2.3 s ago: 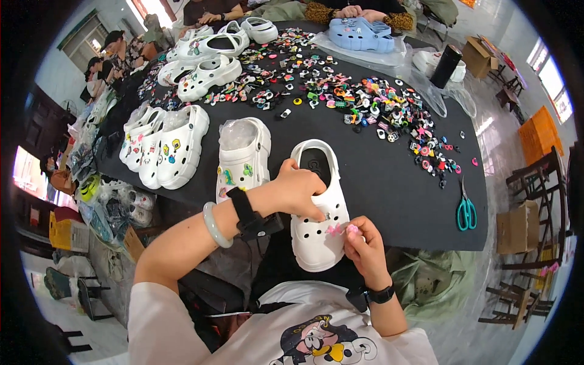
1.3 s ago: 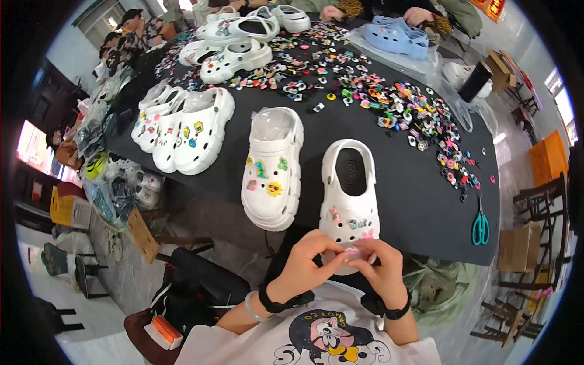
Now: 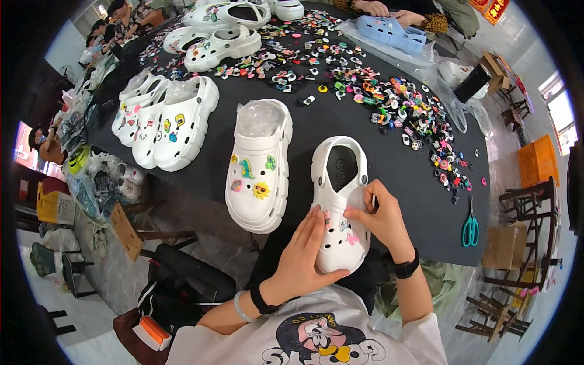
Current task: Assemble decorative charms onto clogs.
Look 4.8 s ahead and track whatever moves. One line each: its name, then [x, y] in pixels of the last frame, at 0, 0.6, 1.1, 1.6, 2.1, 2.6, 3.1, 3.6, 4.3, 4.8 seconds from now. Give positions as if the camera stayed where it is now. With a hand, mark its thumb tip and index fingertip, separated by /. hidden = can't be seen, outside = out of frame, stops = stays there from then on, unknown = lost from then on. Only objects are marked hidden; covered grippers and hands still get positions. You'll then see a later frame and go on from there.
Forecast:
pink heart charm: [348, 213] [364, 214] [354, 212] [361, 212] [356, 211] [354, 211] [358, 215] [354, 214] [365, 213] [365, 213]
pink and yellow charm: hidden hidden hidden hidden hidden hidden hidden hidden [384, 232] [348, 281]
black and white charm: hidden hidden hidden hidden hidden hidden hidden hidden [380, 244] [353, 284]
left hand: [345, 271]/[322, 211] [342, 272]/[318, 213] [343, 273]/[321, 214] [340, 271]/[318, 211] [343, 270]/[320, 214] [341, 269]/[318, 211] [339, 270]/[316, 210] [338, 270]/[316, 212] [340, 273]/[334, 239] [339, 286]/[348, 277]
right hand: [347, 213]/[370, 205] [360, 221]/[363, 212] [353, 224]/[355, 209] [355, 216]/[360, 206] [355, 212]/[376, 196] [353, 213]/[366, 193] [358, 219]/[347, 198] [352, 217]/[350, 197] [413, 217]/[372, 205] [373, 259]/[328, 251]

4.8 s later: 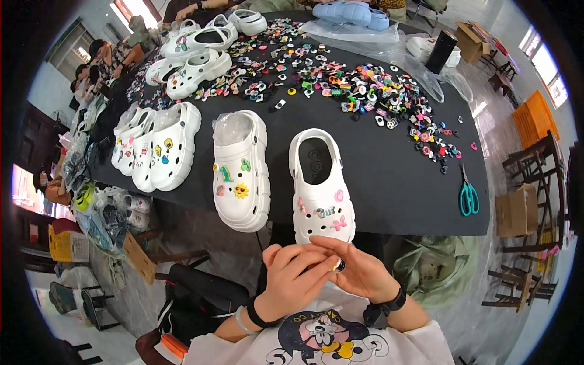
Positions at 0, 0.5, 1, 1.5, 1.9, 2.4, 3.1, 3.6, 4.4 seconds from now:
pink and yellow charm: [336, 265] [309, 231] [312, 232] [316, 232] [311, 233] [305, 235] [316, 238] [315, 239] [301, 243]
black and white charm: [340, 267] [365, 249] [361, 244] [361, 245] [361, 244] hidden hidden hidden hidden
left hand: [329, 272]/[334, 260] [307, 240]/[306, 236] [309, 242]/[310, 238] [317, 241]/[312, 236] [315, 235]/[300, 213] [311, 236]/[300, 215] [312, 245]/[309, 235] [316, 240]/[307, 236] [297, 244]/[294, 238]
right hand: [355, 239]/[313, 239] [370, 244]/[354, 239] [363, 234]/[348, 232] [363, 236]/[352, 237] [362, 234]/[351, 232] [354, 238]/[346, 234] [321, 246]/[322, 234] [332, 244]/[329, 235] [327, 243]/[324, 235]

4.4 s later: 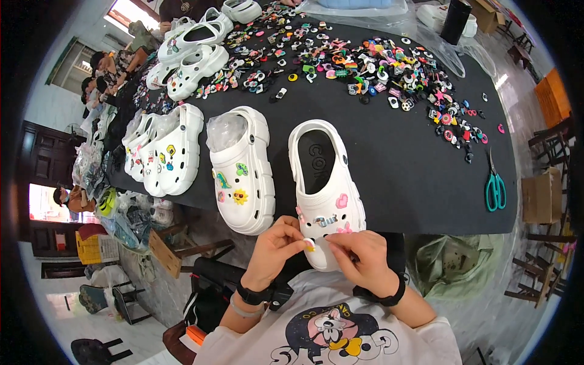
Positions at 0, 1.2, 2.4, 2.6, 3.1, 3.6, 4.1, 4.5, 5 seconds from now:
white clog with pink charms: [325, 196] [324, 191] [325, 193] [325, 194] [326, 193] [327, 191] [326, 191] [325, 200] [372, 214]
pink and yellow charm: [309, 245] [313, 231] [310, 237] [309, 241] [314, 235] [323, 228] [321, 230] [323, 248] [338, 269]
left hand: [304, 246]/[301, 239] [311, 230]/[291, 210] [309, 235]/[304, 213] [310, 239]/[304, 213] [315, 234]/[304, 212] [322, 225]/[305, 210] [320, 235]/[307, 227] [322, 252]/[308, 240] [338, 278]/[329, 266]
right hand: [334, 247]/[330, 239] [327, 254]/[323, 243] [317, 246]/[325, 244] [317, 251]/[324, 250] [322, 246]/[330, 247] [330, 240]/[339, 246] [317, 217]/[329, 181] [326, 245]/[340, 219] [354, 277]/[359, 267]

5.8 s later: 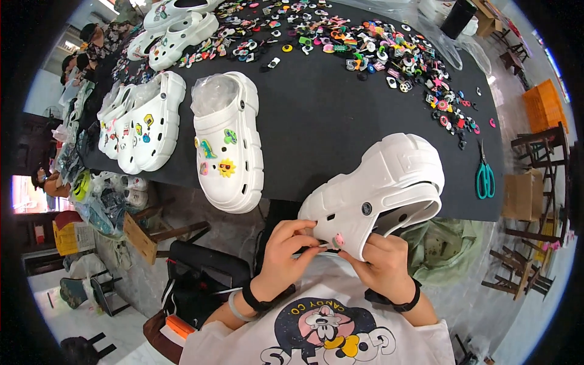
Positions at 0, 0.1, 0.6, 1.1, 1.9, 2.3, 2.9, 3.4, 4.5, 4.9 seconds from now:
white clog with pink charms: [374, 196] [374, 196] [375, 202] [378, 184] [382, 223] [380, 218] [359, 168] [323, 133] [330, 131] [273, 133]
white clog with sun and dinosaur charms: [228, 143] [228, 143] [228, 143] [228, 143] [228, 143] [228, 143] [228, 143] [228, 143] [225, 143] [213, 140]
pink heart charm: [346, 170] [346, 170] [346, 170] [346, 170] [346, 170] [346, 170] [346, 170] [346, 170] [346, 170] [284, 125]
pink and yellow charm: [324, 247] [325, 244] hidden hidden hidden hidden [333, 211] [315, 168] [315, 168] [248, 165]
left hand: [315, 250]/[312, 243] [316, 249]/[313, 242] [322, 241]/[307, 214] [330, 230]/[316, 215] [336, 254]/[333, 241] [337, 253]/[337, 229] [329, 225]/[308, 205] [320, 192]/[299, 166] [238, 194]/[195, 163] [229, 182]/[188, 150]
right hand: [345, 254]/[347, 246] [345, 256]/[347, 248] [344, 255]/[341, 247] [347, 242]/[345, 229] [358, 262]/[356, 247] [359, 259]/[355, 243] [380, 174]/[377, 154] [430, 158]/[393, 142] [403, 146]/[389, 127] [304, 193]/[307, 131]

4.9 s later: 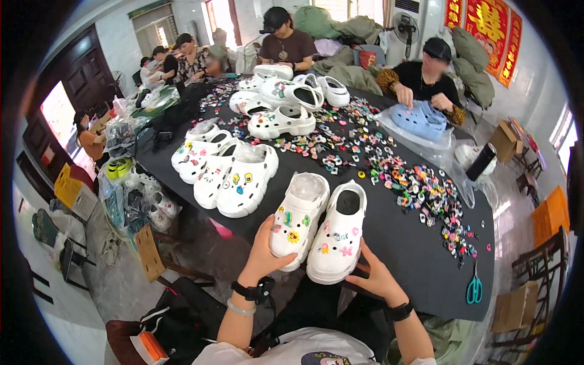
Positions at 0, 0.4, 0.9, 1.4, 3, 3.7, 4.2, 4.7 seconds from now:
white clog with pink charms: [338, 233] [302, 214] [273, 199] [269, 189] stops
white clog with sun and dinosaur charms: [298, 221] [266, 201] [243, 185] [232, 179] [241, 177] stops
pink heart charm: [356, 231] [313, 208] [283, 193] [273, 182] stops
pink and yellow charm: [324, 248] [281, 224] [253, 206] [247, 194] stops
left hand: [294, 255]/[271, 217] [263, 229]/[239, 208] [238, 209]/[218, 191] [229, 205]/[207, 192] [383, 295]/[388, 275] [392, 293]/[391, 275] [399, 299]/[400, 280] [386, 311]/[394, 283]
right hand: [347, 279]/[361, 238] [312, 256]/[325, 215] [279, 237]/[294, 201] [284, 237]/[297, 210] unknown

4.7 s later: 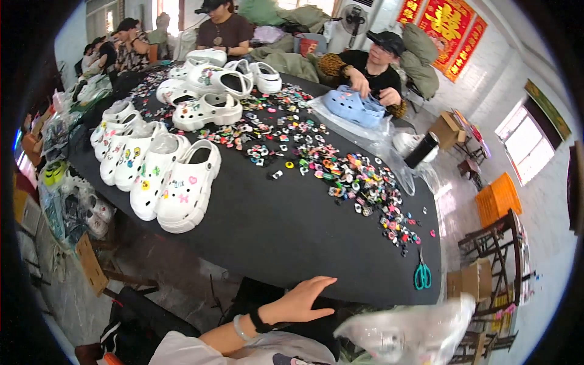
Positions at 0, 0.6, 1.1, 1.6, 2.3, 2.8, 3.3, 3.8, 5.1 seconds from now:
clear plastic shoe bag: [411, 330] [288, 255] [297, 258] [303, 251] [301, 267] [310, 287] [262, 290] [217, 294] [184, 322]
pair of cream clogs with colorful charms: [412, 336] [295, 250] [304, 244] [304, 244] [314, 280] [313, 297] [330, 315] [341, 308] [306, 237]
left hand: [330, 309]/[333, 279] [258, 262]/[233, 229] [254, 282]/[235, 248] [291, 304]/[291, 301] [266, 280]/[262, 257] [268, 237]/[268, 239] [185, 246]/[190, 247] [136, 274]/[142, 274] [178, 336]/[159, 302]
right hand: [442, 304]/[433, 294] [341, 283]/[327, 270] [370, 295]/[368, 280] [304, 318]/[305, 301] [319, 335]/[319, 326] [343, 350]/[344, 344] [379, 347]/[388, 337] [409, 328]/[407, 303] [259, 336]/[249, 316]

